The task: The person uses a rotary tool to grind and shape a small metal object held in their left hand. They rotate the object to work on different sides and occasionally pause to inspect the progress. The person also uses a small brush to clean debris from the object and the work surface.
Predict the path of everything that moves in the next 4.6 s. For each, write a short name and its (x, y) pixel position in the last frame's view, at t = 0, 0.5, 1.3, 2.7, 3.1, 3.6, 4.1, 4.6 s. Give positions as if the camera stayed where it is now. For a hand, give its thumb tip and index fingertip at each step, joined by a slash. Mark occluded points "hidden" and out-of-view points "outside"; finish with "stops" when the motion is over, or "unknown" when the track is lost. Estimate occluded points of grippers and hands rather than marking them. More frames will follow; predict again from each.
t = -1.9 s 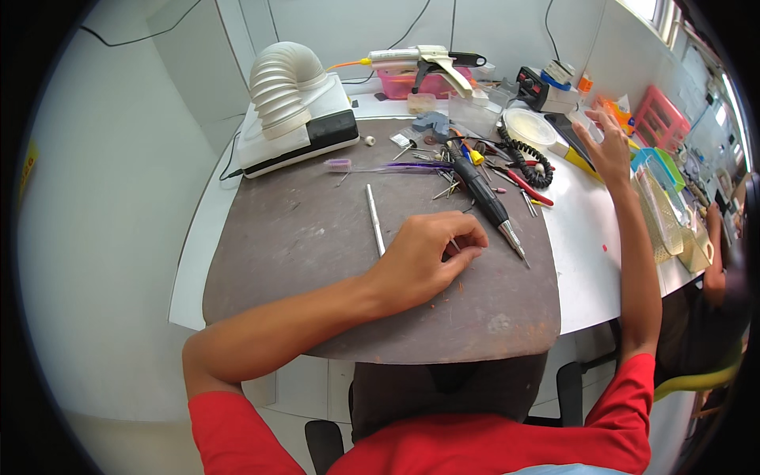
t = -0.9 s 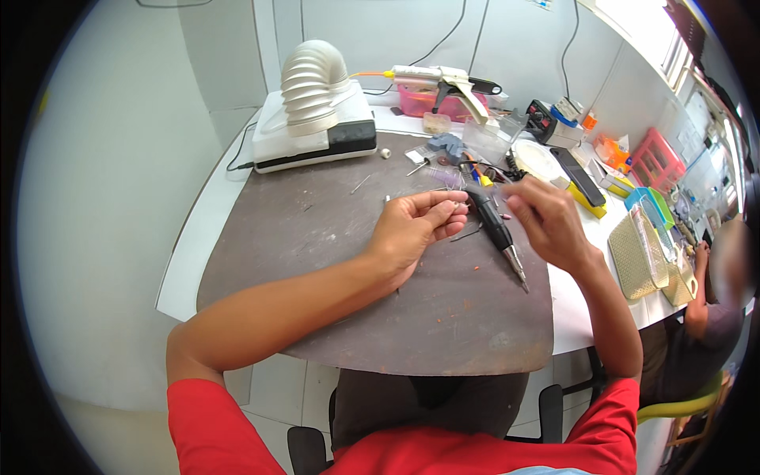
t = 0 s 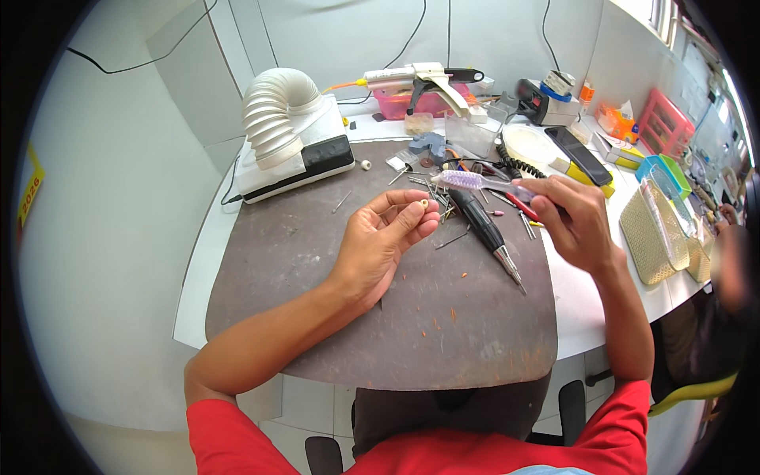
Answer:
purple toothbrush: (505, 188) (485, 206) (479, 207) (484, 198) (473, 211) stops
left hand: (421, 206)/(429, 197) (423, 207)/(418, 191) (414, 203)/(419, 192) (421, 205)/(417, 197) (416, 207)/(414, 198) (417, 209)/(414, 200) (414, 205)/(411, 195) (412, 205)/(409, 194)
right hand: (534, 199)/(526, 184) (518, 212)/(510, 197) (506, 220)/(502, 208) (515, 216)/(510, 201) (504, 223)/(500, 210) (504, 223)/(500, 210) (498, 228)/(492, 211) (498, 228)/(496, 218)

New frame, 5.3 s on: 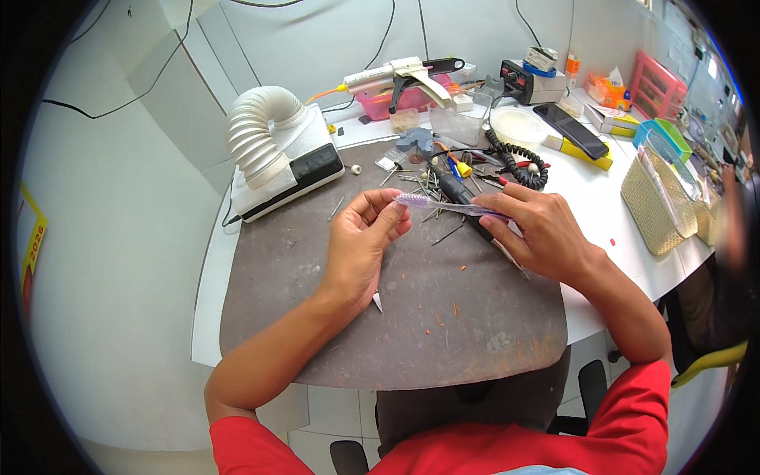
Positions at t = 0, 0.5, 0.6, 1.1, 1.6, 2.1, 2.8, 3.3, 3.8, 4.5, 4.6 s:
purple toothbrush: (463, 209) (464, 209) (464, 209) (464, 209) (464, 209) (464, 208) (459, 215) (467, 188) (470, 183) (463, 200) (464, 198)

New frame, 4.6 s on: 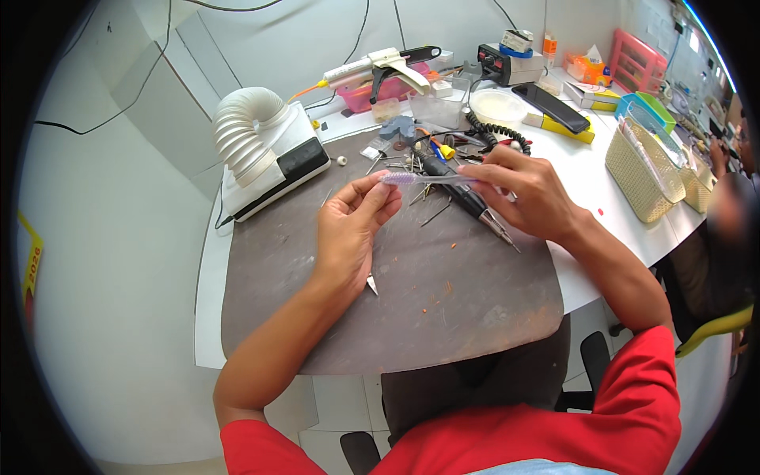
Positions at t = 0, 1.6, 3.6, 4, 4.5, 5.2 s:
purple toothbrush: (449, 179) (493, 188) stops
black smartphone: (551, 107) (547, 105) (548, 85) (545, 80) stops
right hand: (479, 186)/(468, 171) (546, 119)/(569, 114) (550, 109)/(569, 78) (550, 106)/(564, 73) stops

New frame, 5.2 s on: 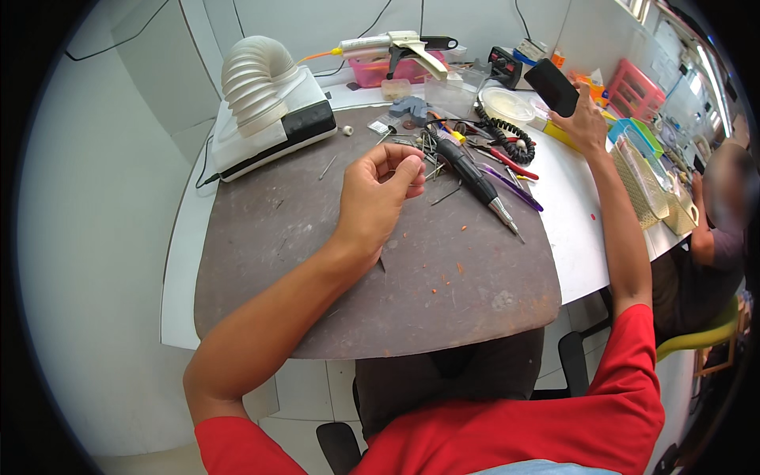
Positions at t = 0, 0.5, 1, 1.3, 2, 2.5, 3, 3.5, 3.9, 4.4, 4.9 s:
black smartphone: (555, 89) (557, 88) (556, 88) (558, 89) (556, 112) (575, 112) (575, 112) (575, 112) (575, 112) hidden hidden
black rotary tool handpiece: (477, 183) (477, 183) (477, 183) (477, 183) (477, 183) (477, 183) (465, 174) (513, 144) (508, 171) (502, 171) (501, 167)
right hand: (554, 111)/(577, 87) (557, 111)/(576, 83) (556, 112)/(578, 85) (555, 114)/(580, 89) (555, 128)/(561, 105) (542, 100)/(543, 96) (470, 193)/(496, 189) (463, 145)/(457, 151) (436, 154)/(434, 149) (443, 156)/(445, 150) (445, 153)/(446, 150)

